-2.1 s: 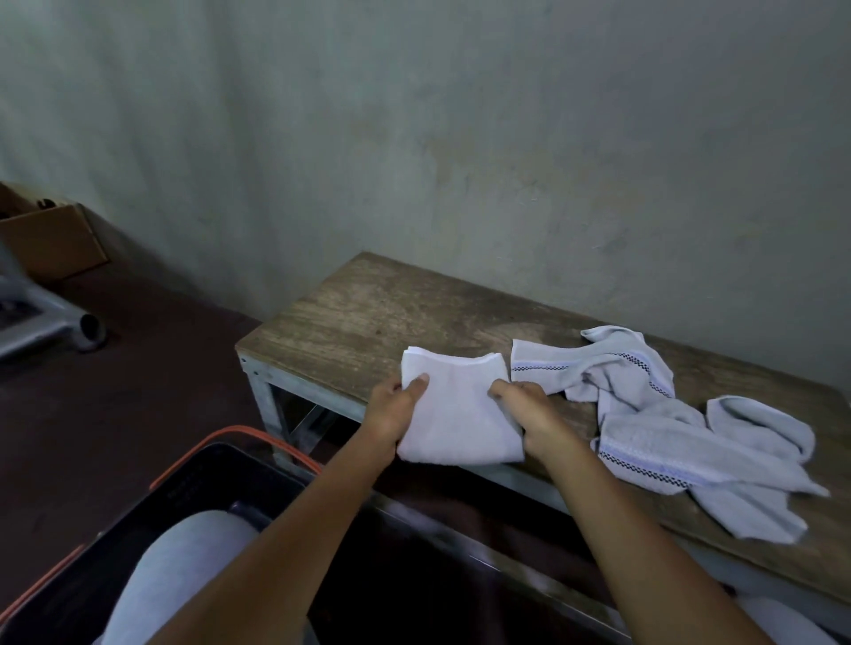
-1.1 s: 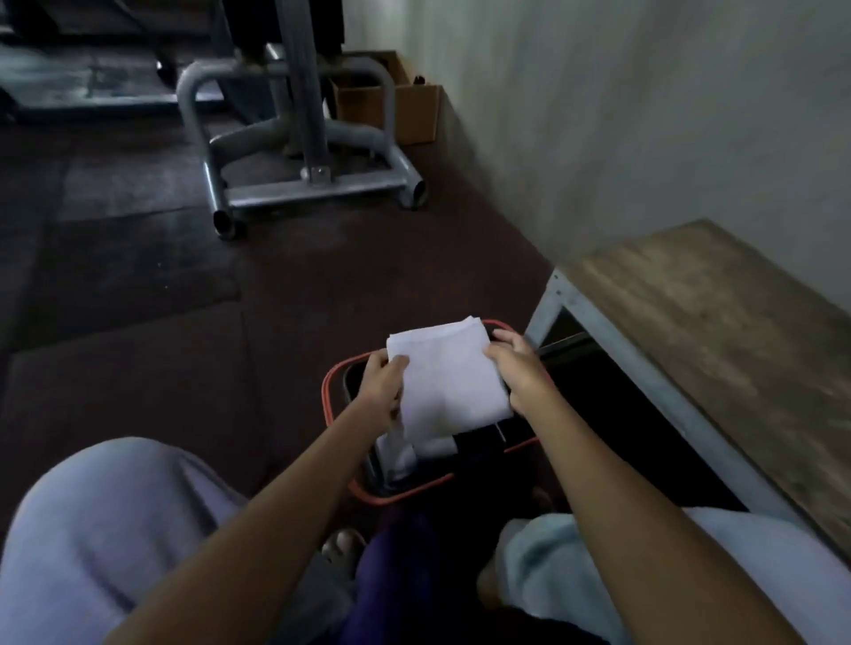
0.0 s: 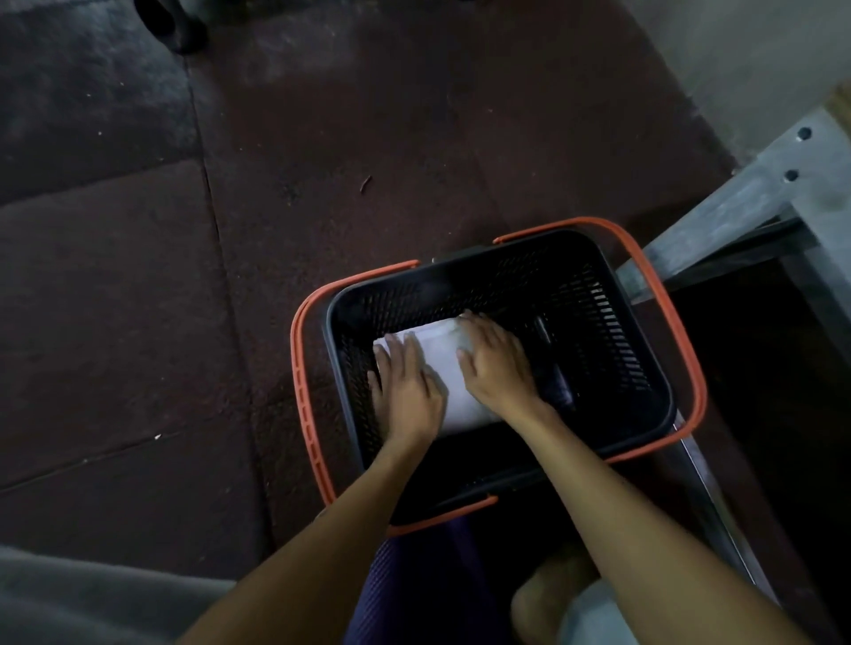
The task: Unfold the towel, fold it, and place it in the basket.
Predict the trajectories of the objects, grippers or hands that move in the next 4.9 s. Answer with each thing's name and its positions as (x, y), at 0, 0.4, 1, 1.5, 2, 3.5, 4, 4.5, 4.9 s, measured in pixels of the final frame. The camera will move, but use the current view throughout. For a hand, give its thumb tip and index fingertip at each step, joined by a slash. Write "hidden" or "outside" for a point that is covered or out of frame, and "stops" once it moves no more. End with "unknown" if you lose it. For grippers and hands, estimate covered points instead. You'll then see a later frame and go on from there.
plain white folded towel: (443, 376) (440, 369) (451, 489) (451, 489) (451, 489) hidden hidden hidden hidden
left hand: (423, 369)/(399, 334) (427, 358)/(398, 333) (554, 328)/(504, 299) unknown
right hand: (458, 350)/(462, 315) (450, 355)/(473, 312) (680, 362)/(683, 347) unknown

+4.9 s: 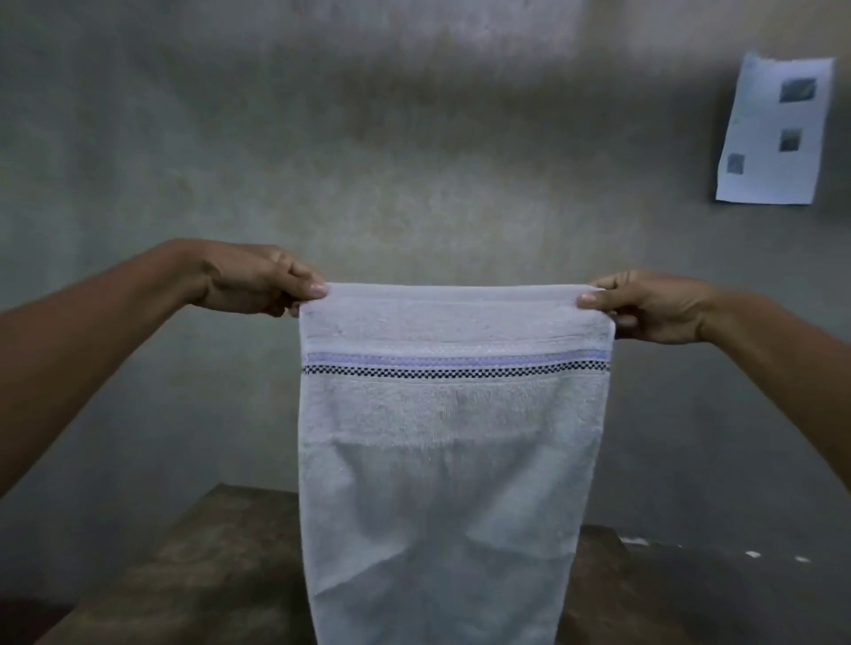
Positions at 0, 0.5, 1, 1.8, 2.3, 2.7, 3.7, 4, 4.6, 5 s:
white towel with checkered stripe: (449, 472) (437, 457) (457, 440) outside outside outside outside (438, 641) outside outside
left hand: (334, 303)/(325, 315) (357, 262)/(358, 262) (349, 294)/(348, 301) (362, 600)/(363, 612) (373, 567)/(373, 575) (365, 585)/(366, 592) (358, 567)/(362, 572) (360, 558)/(365, 557) (356, 559)/(361, 563) (357, 554)/(361, 544)
right hand: (578, 306)/(593, 313) (551, 284)/(554, 285) (580, 323)/(591, 321) (535, 615)/(536, 622) (514, 592)/(513, 598) (521, 621)/(523, 625) (514, 571)/(510, 575) (510, 569)/(508, 570) (501, 579)/(500, 581) (511, 580)/(499, 566)

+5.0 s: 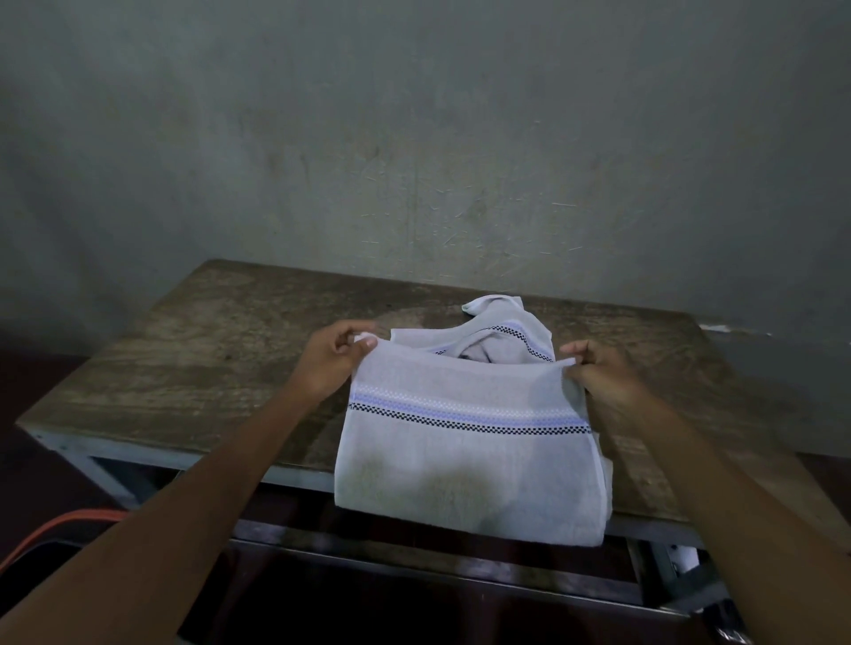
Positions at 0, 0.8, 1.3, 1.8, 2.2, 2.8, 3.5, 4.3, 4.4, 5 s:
white towel with checkered stripe: (471, 442) (499, 226) (468, 305) (442, 314) (350, 308) (400, 448) (409, 407) (406, 406) (407, 407) (445, 335)
left hand: (372, 340)/(377, 328) outside outside (103, 135)/(98, 160) (108, 132)/(129, 142) (243, 502)/(256, 504) (287, 365)/(293, 366) (295, 372)/(296, 378) (296, 370)/(294, 380) (312, 309)/(321, 293)
right hand: (571, 371)/(557, 356) (822, 41)/(835, 41) outside (742, 138)/(718, 151) (518, 147)/(514, 153) (572, 497)/(569, 497) (508, 351)/(498, 347) (490, 350)/(489, 355) (490, 354)/(487, 361) (578, 318)/(565, 302)

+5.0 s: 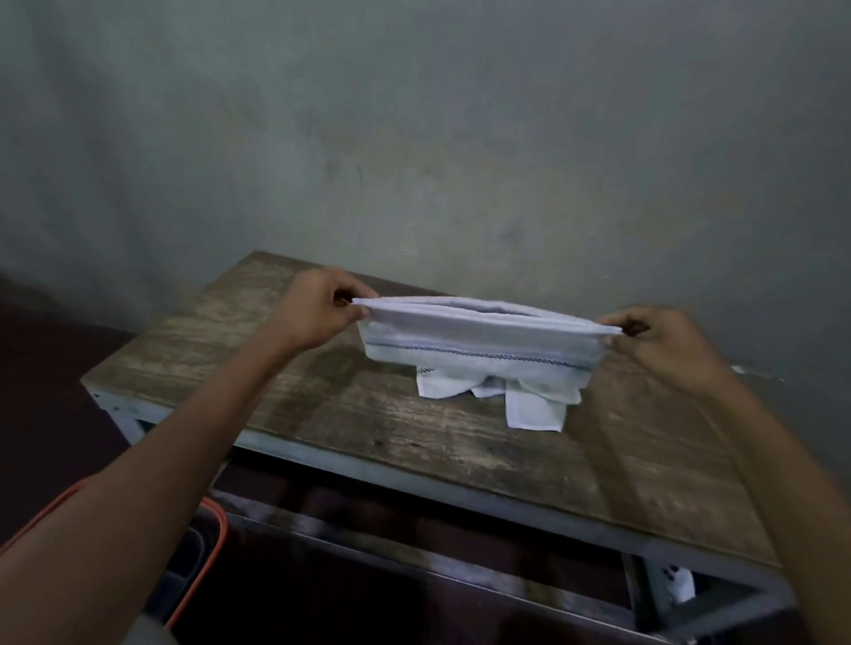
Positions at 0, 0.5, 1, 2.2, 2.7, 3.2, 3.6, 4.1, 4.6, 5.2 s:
white towel with checkered stripe: (481, 343) (497, 441) (522, 377) (505, 425) (497, 429) (526, 433) (521, 418) (515, 421) (567, 425) (572, 437)
left hand: (366, 305)/(375, 292) (377, 441)/(386, 433) (395, 296)/(405, 289) (470, 426)/(461, 395) (402, 426)/(385, 411) (415, 428)/(390, 425) (408, 437)/(404, 438) (429, 408)/(420, 403) (603, 470)/(608, 468) (633, 493)/(633, 503)
right hand: (607, 340)/(596, 324) (628, 498)/(624, 489) (686, 366)/(689, 357) (524, 420)/(537, 387) (574, 407)/(595, 404) (434, 366)/(428, 368) (429, 358)/(426, 355) (472, 335)/(474, 343) (607, 381)/(613, 372) (610, 402)/(611, 402)

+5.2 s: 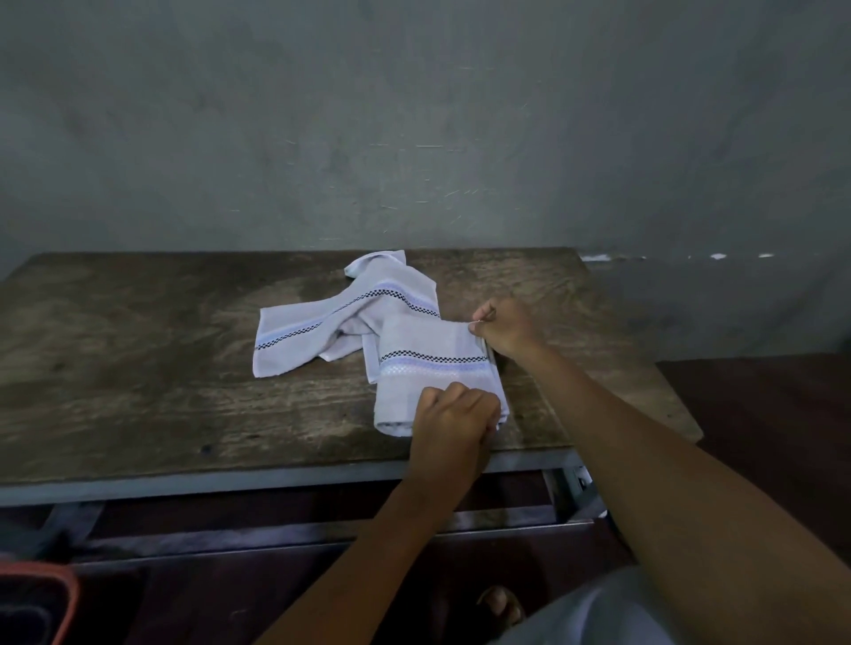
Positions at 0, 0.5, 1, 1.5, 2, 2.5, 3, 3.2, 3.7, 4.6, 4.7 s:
white towel with checkered stripe: (439, 372) (432, 380) (440, 382) (482, 400) (496, 374) (490, 378) stops
left hand: (487, 417)/(487, 428) (403, 388)/(399, 360) (423, 360)/(431, 333) (445, 384)/(429, 353) (459, 397)/(447, 404) (446, 394)/(420, 420) (527, 360)/(525, 337) (523, 372)/(519, 337) (521, 365)/(514, 333) stops
right hand: (471, 326)/(473, 325) (422, 350)/(432, 320) (465, 386)/(460, 349) (476, 392)/(480, 363) (470, 356)/(466, 332) (464, 370)/(464, 336) (563, 393)/(561, 411) (539, 424)/(545, 421) (547, 426)/(550, 422) (537, 421)/(522, 416) (538, 423)/(530, 427)

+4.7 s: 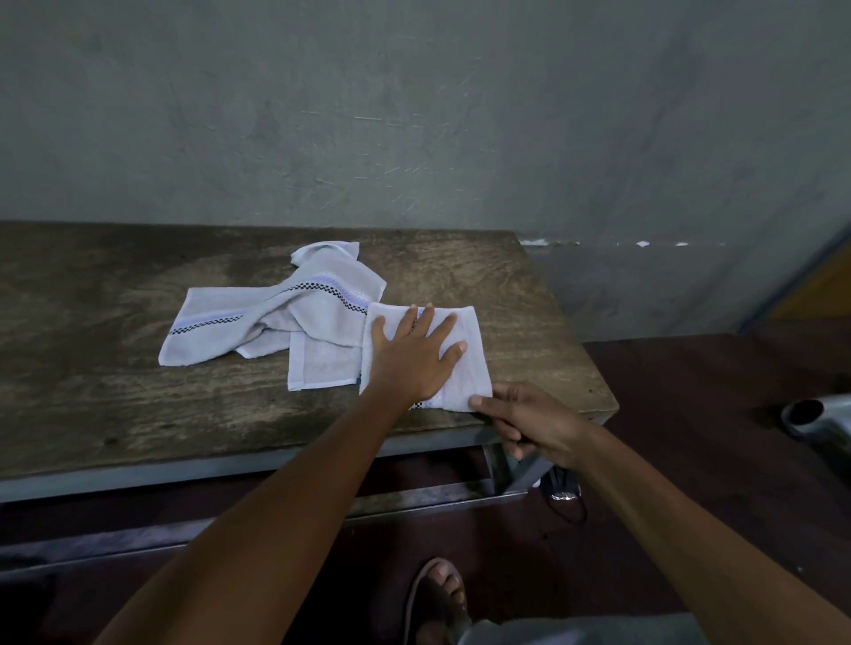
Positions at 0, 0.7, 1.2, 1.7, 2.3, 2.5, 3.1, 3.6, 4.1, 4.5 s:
white towel with checkered stripe: (425, 358) (421, 355) (429, 355) (449, 334) (419, 299) (317, 261) hidden outside outside outside
left hand: (458, 340)/(451, 308) (380, 341)/(352, 327) (384, 336)/(362, 326) (410, 322)/(394, 314) (366, 275)/(343, 251) (231, 225)/(202, 187) unknown
right hand: (470, 401)/(463, 405) (441, 335)/(474, 327) (448, 330)/(452, 332) (464, 280)/(474, 276) (460, 249)/(472, 243) (371, 203)/(397, 190) unknown

